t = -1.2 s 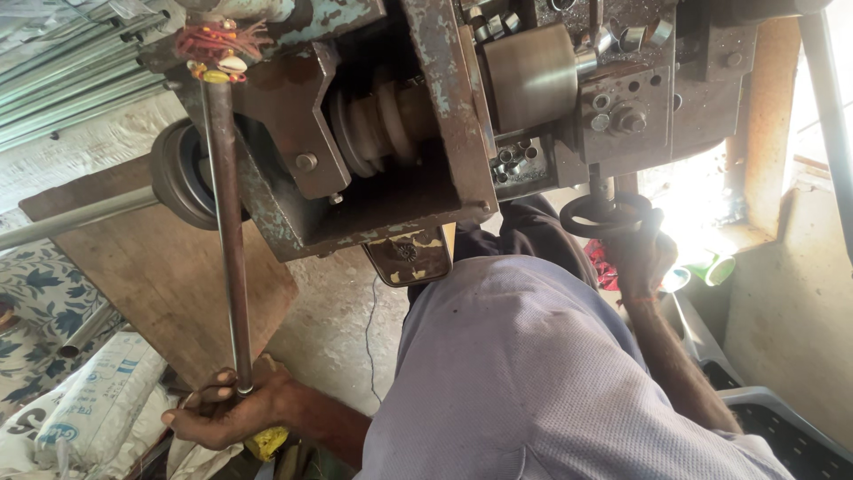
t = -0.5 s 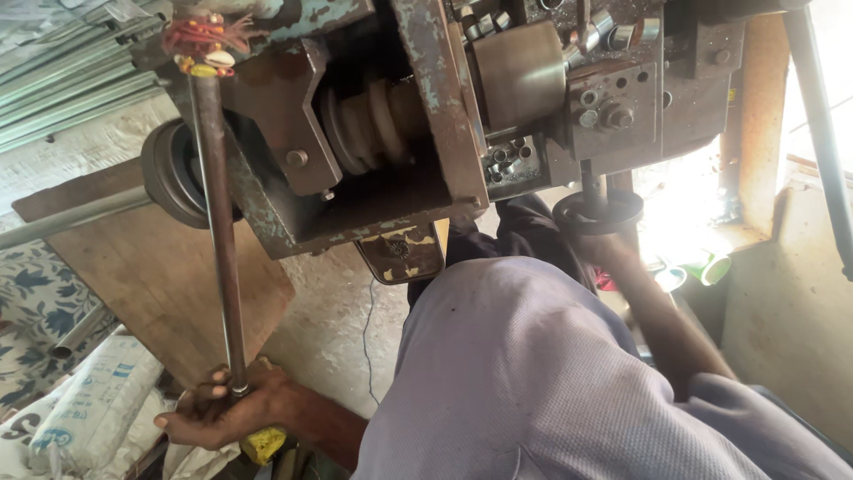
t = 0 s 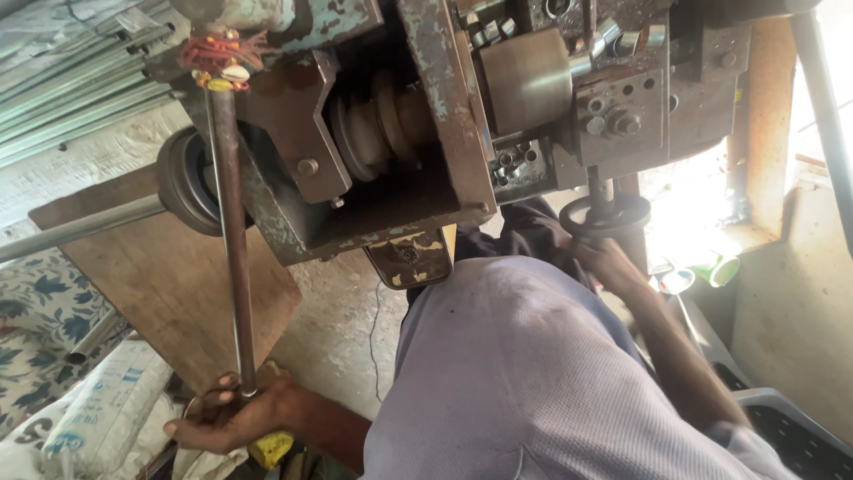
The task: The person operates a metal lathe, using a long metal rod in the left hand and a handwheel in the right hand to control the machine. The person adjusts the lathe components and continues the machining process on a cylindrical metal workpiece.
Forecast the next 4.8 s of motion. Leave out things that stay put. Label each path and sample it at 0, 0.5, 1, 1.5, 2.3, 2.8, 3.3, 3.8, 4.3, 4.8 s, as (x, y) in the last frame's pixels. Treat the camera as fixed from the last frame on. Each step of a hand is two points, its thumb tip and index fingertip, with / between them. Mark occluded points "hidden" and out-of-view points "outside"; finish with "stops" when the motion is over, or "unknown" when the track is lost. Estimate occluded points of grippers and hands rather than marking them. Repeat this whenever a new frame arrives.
right hand: (573, 246)/(567, 250) (594, 236)/(591, 242) (660, 209)/(616, 235) (600, 221)/(598, 216) (603, 221)/(597, 216) (637, 216)/(599, 233) (646, 216)/(613, 237) (598, 248)/(592, 244) (554, 239)/(556, 229) (601, 224)/(591, 230)

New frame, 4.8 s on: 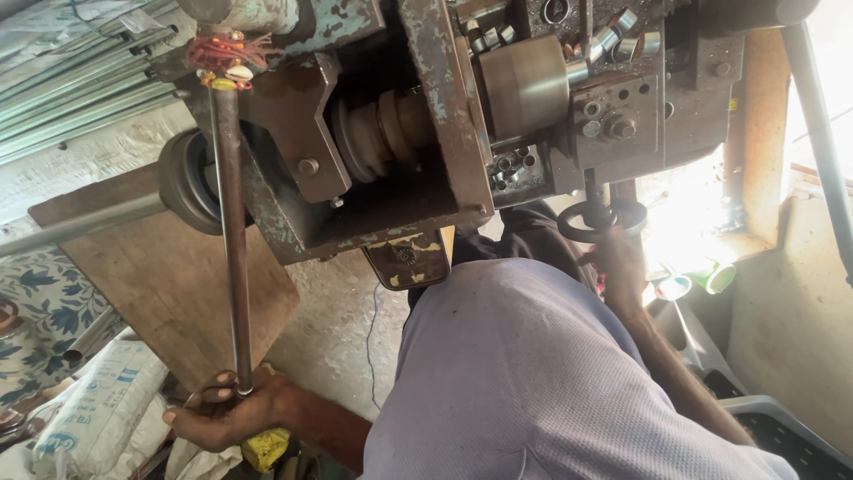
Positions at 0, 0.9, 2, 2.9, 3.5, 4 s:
left hand: (165, 419)/(210, 406) (166, 419)/(208, 403) (165, 421)/(210, 404) (167, 417)/(207, 404) (229, 375)/(201, 401) (167, 418)/(214, 403)
right hand: (604, 228)/(594, 234) (608, 236)/(598, 233) (592, 232)/(587, 233) (568, 220)/(571, 221) (600, 221)/(601, 219) (561, 240)/(564, 230)

